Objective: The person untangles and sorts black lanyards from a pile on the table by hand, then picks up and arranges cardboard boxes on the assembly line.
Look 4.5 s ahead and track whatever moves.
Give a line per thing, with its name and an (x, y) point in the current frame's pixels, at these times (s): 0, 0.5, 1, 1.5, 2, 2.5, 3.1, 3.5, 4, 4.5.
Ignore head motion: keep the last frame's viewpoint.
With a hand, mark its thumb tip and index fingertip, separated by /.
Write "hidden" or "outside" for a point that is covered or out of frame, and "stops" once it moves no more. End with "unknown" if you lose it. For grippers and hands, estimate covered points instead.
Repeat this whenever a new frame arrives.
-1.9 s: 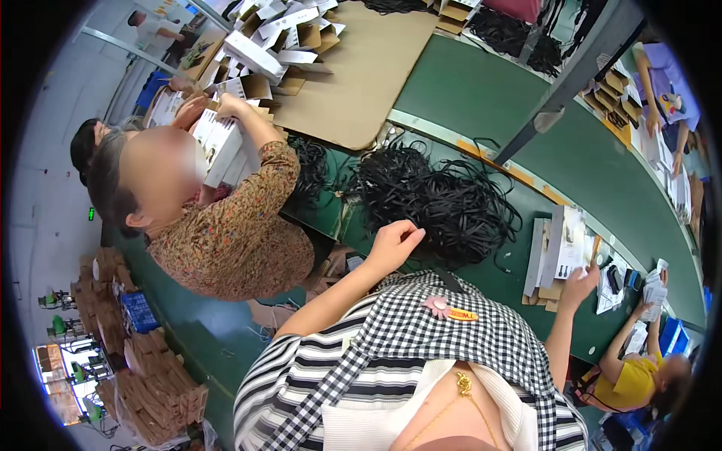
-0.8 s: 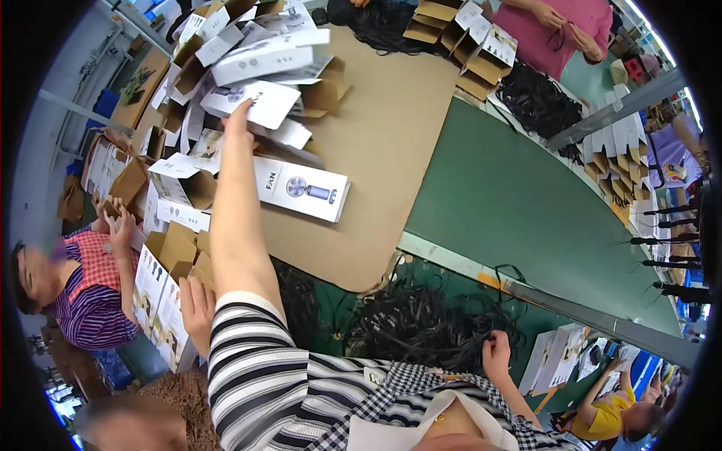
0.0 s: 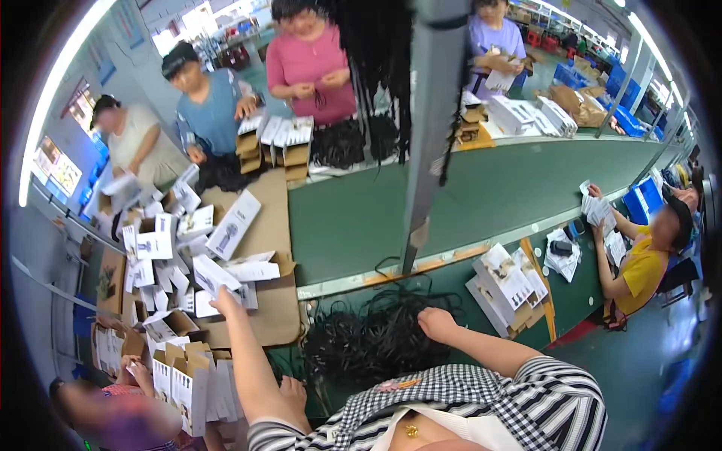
white fan box: (217, 277) (200, 275) stops
white fan box: (254, 269) (254, 269) (254, 269) (254, 269) (254, 269) (254, 269) (270, 279) (407, 328) (510, 275) (516, 269)
black lanyard: hidden (429, 332) (460, 368) (430, 350) (372, 347) (296, 350) (253, 348) hidden hidden hidden
left hand: (221, 284)/(210, 297) (428, 332)/(422, 312) (471, 364)/(467, 358) (414, 332)/(430, 353) (320, 338)/(335, 347) (306, 358)/(312, 367) (234, 337)/(253, 337) (354, 325)/(365, 318) (422, 342)/(426, 346) (381, 368)/(387, 373)
right hand: (419, 322)/(422, 321) (460, 310)/(453, 314) (535, 306)/(528, 255) (448, 367)/(427, 345) (422, 356)/(419, 354) (314, 304)/(320, 308) (306, 268)/(308, 271) (453, 307)/(447, 308) (535, 300)/(527, 302) (440, 311)/(439, 308)

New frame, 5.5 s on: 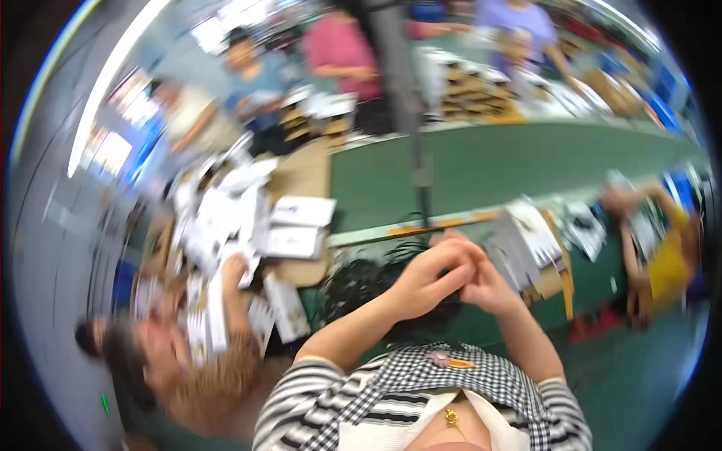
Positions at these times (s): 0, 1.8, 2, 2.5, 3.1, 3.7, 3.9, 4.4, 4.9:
white fan box: (532, 233) (532, 233) (532, 233) (532, 233) (532, 233) (532, 233) (532, 233) (532, 233) (514, 232)
white fan box: (302, 211) (273, 225) (297, 233) (491, 257) (548, 287) (548, 283) (535, 238) (491, 167) (468, 181)
black lanyard: (448, 272) (240, 279) (259, 238) (441, 251) (513, 266) hidden hidden hidden hidden
left hand: (449, 262)/(448, 267) (230, 270)/(240, 281) (226, 214)/(238, 233) (442, 250)/(439, 243) (514, 224)/(520, 219) (482, 268)/(470, 242) (462, 244)/(452, 232) (454, 213)/(444, 194) (434, 219)/(425, 208)
right hand: (451, 285)/(453, 244) (318, 225)/(320, 221) (337, 232)/(347, 234) (451, 270)/(452, 275) (509, 279)/(512, 285) (504, 281)/(499, 281) (496, 261)/(496, 255) (526, 230)/(534, 212) (539, 260)/(540, 258)

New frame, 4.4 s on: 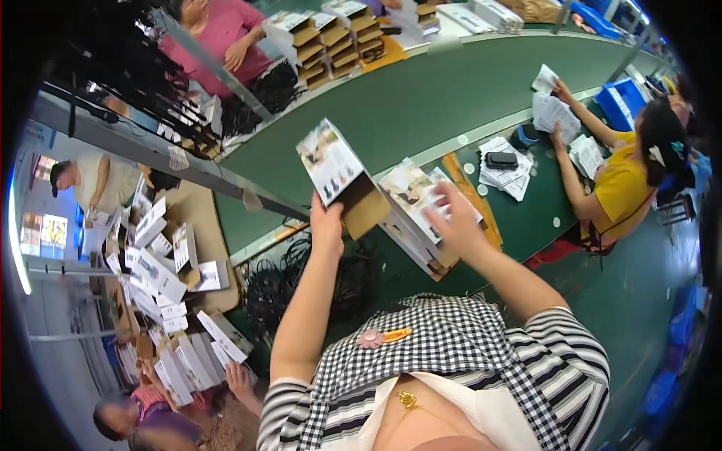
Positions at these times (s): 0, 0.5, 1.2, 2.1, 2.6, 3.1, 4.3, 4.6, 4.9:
white fan box: (415, 201) (425, 206) (412, 200) (376, 112) (399, 94) stops
white fan box: (338, 173) (341, 171) (361, 185) (326, 128) (367, 106) stops
white fan box: hidden hidden hidden (414, 213) (412, 210) (366, 184) (332, 136) stops
white fan box: (457, 201) (457, 201) (457, 201) (457, 201) (450, 202) (449, 194) (368, 119) stops
white fan box: hidden hidden hidden (398, 233) (398, 233) (398, 233) (330, 178) (345, 135) (345, 135)
left hand: (340, 205)/(327, 183) (332, 203)/(323, 191) (342, 234)/(334, 228) (321, 162)/(313, 162) (435, 263)/(404, 224) (353, 224)/(344, 201) (371, 253)/(363, 245) (348, 309)/(345, 305) (330, 333)/(332, 328)
right hand: (427, 214)/(438, 188) (463, 230)/(466, 224) (449, 227)/(452, 224) (412, 132)/(419, 130) (475, 231)/(475, 203) (487, 212)/(487, 209) (392, 181)/(390, 175) (341, 166)/(345, 156) (315, 271)/(311, 261)

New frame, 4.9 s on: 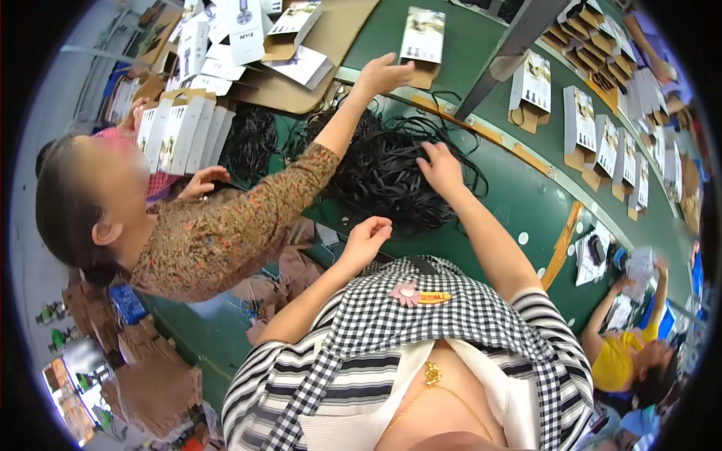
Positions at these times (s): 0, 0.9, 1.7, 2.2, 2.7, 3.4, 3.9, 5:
black lanyard: hidden (609, 265) (304, 145) (344, 130) hidden hidden hidden hidden
left hand: (388, 228)/(389, 223) (464, 189)/(447, 197) (234, 97)/(246, 105) (340, 128)/(325, 141) (388, 109)/(382, 120) (442, 176)/(444, 181) (367, 201)/(364, 210) (414, 185)/(402, 158)
right hand: (423, 161)/(427, 150) (599, 267)/(608, 257) (337, 192)/(336, 201) (368, 172)/(385, 171) (473, 135)/(464, 105) (503, 167)/(495, 166) (452, 207)/(473, 172) (505, 176)/(489, 152)

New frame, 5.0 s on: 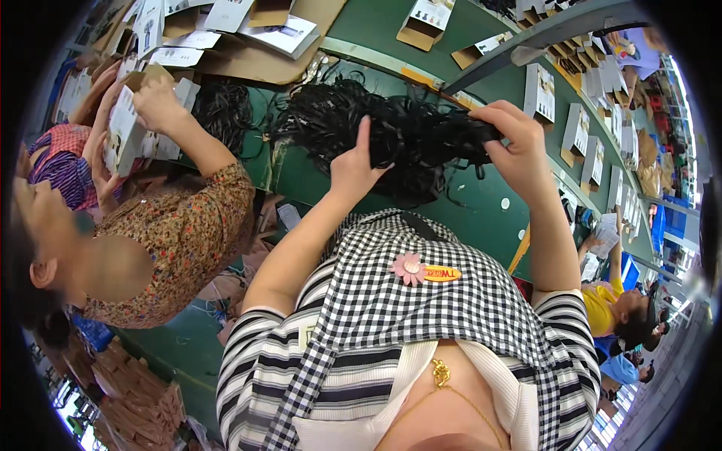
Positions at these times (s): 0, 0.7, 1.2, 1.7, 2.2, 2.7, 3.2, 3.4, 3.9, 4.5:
bunch of black lanyards: (451, 135) (497, 75) (565, 97) (583, 105) (581, 73) (606, 91) (614, 99) (613, 101) (606, 103) (633, 78)
left hand: (382, 157)/(368, 130) (562, 36)/(568, 31) (394, 141)/(392, 126) (386, 164)/(384, 132) (382, 168)/(374, 143) (392, 170)/(384, 148) (394, 171)/(386, 149) (392, 172)/(385, 150) (381, 171)/(370, 145) (368, 177)/(359, 155)
right hand: (492, 138)/(477, 115) (552, 39)/outside unknown

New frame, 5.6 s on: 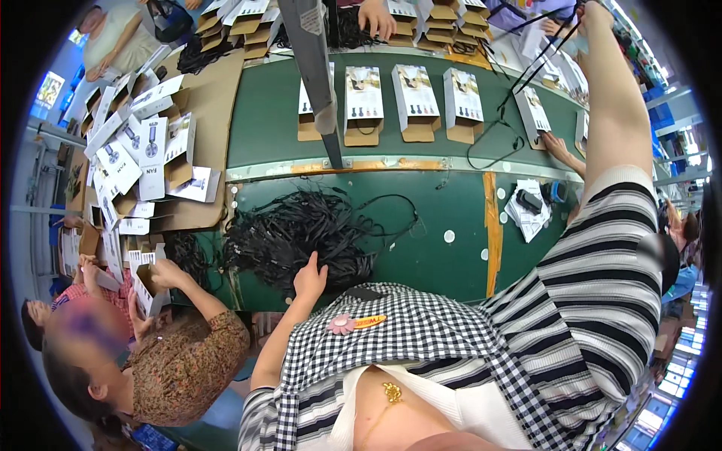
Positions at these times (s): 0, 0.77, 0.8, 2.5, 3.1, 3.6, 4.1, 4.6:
white fan box: hidden hidden hidden (206, 155) (344, 226) (377, 235) (430, 221) (453, 214)
left hand: (324, 267)/(312, 251) (325, 268)/(314, 253) (325, 266)/(314, 252) (210, 260)/(223, 269) (369, 255)/(368, 259) (387, 279)/(386, 277) (319, 265)/(315, 265) (293, 266)/(290, 267)
right hand: (583, 3)/(582, 10) (445, 192)/(452, 185) (438, 201)/(446, 195) (229, 167)/(232, 165) (366, 258)/(372, 254) (405, 254)/(409, 257) (462, 245)/(463, 247) (479, 250)/(487, 242)

